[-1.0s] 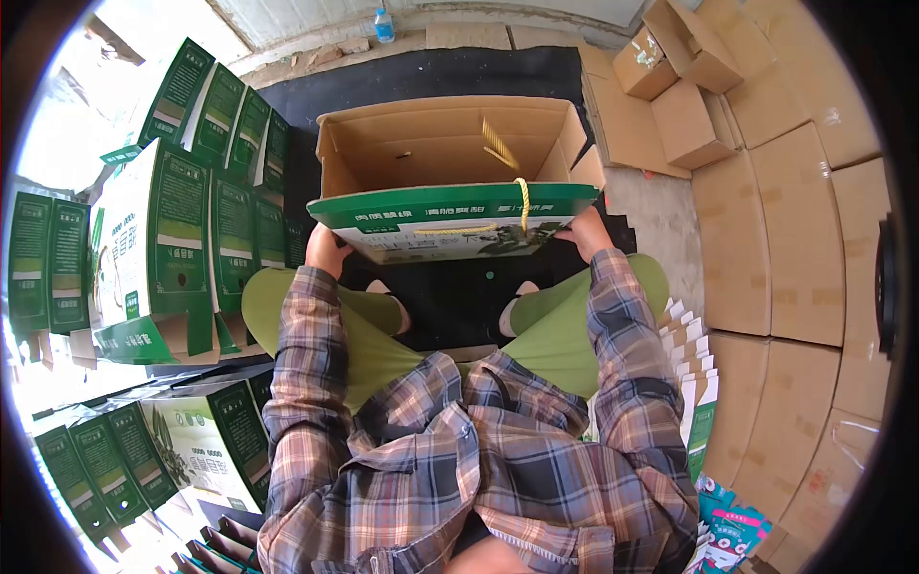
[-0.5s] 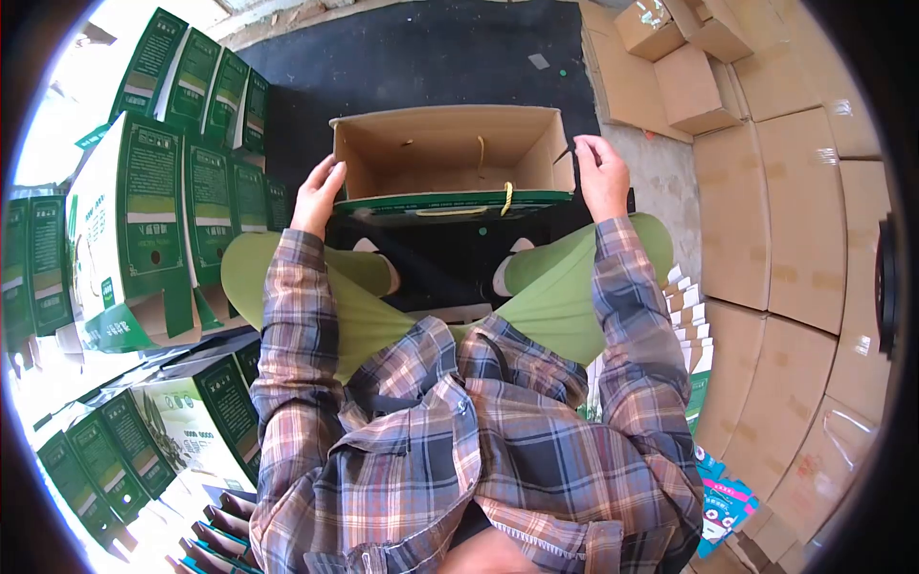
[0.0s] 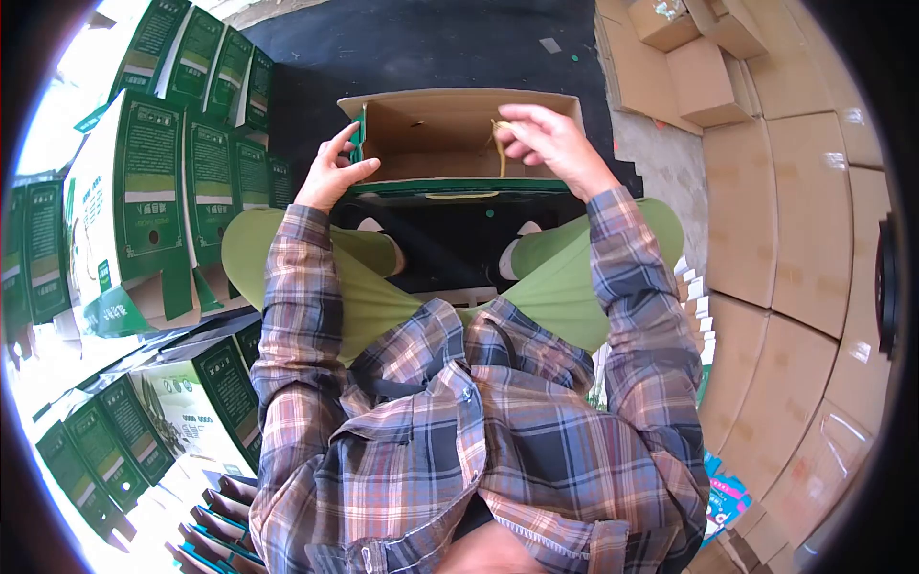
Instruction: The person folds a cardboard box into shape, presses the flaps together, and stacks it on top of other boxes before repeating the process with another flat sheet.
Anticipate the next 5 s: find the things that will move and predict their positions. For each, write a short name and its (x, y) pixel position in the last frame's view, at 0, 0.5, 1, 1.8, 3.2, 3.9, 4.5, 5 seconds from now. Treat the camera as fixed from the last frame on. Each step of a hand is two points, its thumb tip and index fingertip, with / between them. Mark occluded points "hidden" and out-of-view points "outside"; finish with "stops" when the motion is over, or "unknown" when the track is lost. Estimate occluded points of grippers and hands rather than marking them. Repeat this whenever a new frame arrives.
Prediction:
green and white radish gift box: (462, 146) (459, 148) (458, 147) (457, 147) (256, 51) (152, 524) (172, 478) (172, 478)
left hand: (375, 157)/(358, 122) (382, 163)/(367, 134) (372, 144)/(368, 129) (405, 190)/(411, 139) (89, 322)/(89, 258) (178, 510)/(171, 487) (184, 494)/(186, 481) (123, 403)/(107, 393)
right hand: (517, 128)/(507, 119) (563, 135)/(554, 132) (556, 131)/(553, 124) (530, 184)/(521, 138) (621, 127)/(621, 111) (611, 121)/(607, 108) (662, 146)/(661, 134) (632, 277)/(632, 270)

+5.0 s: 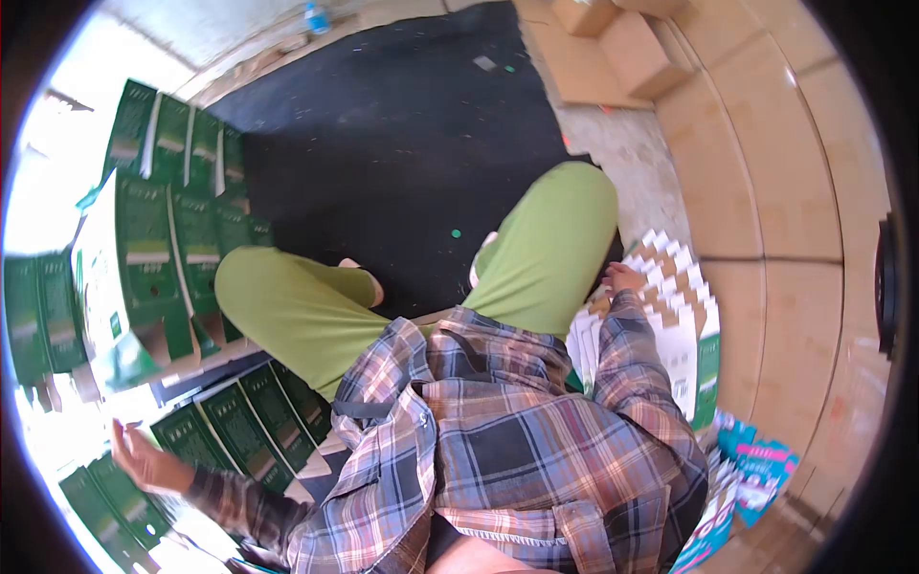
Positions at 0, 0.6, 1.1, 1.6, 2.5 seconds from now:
flat green and white box sheet: (679, 362) (665, 384) (670, 386) (672, 386) (710, 345)
left hand: (131, 424)/(117, 416) (377, 258)/(383, 241) (375, 258)/(380, 241) (373, 260)/(378, 244) (375, 247)/(379, 229)
right hand: (608, 265)/(608, 258) (611, 368)/(603, 368) (618, 372)/(609, 369) (620, 385)/(611, 380) (681, 338)/(677, 331)

